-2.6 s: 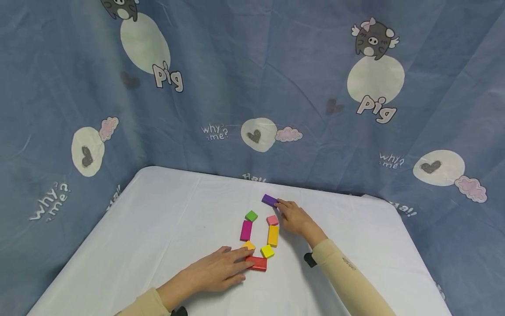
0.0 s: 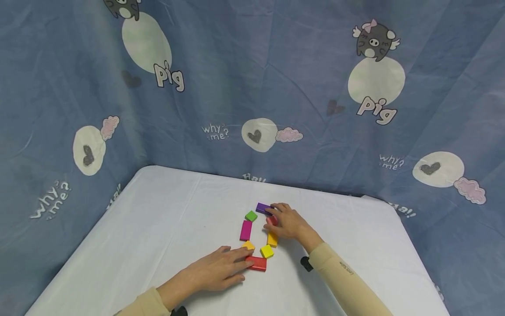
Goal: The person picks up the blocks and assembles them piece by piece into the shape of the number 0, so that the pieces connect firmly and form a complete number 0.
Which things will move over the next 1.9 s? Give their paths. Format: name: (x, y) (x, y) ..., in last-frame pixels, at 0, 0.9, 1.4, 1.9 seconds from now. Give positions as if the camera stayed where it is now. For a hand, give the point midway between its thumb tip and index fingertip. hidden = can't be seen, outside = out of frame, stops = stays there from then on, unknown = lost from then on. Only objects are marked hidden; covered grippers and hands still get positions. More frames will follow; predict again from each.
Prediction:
right hand: (257, 217) (258, 221) (257, 221) (270, 211)

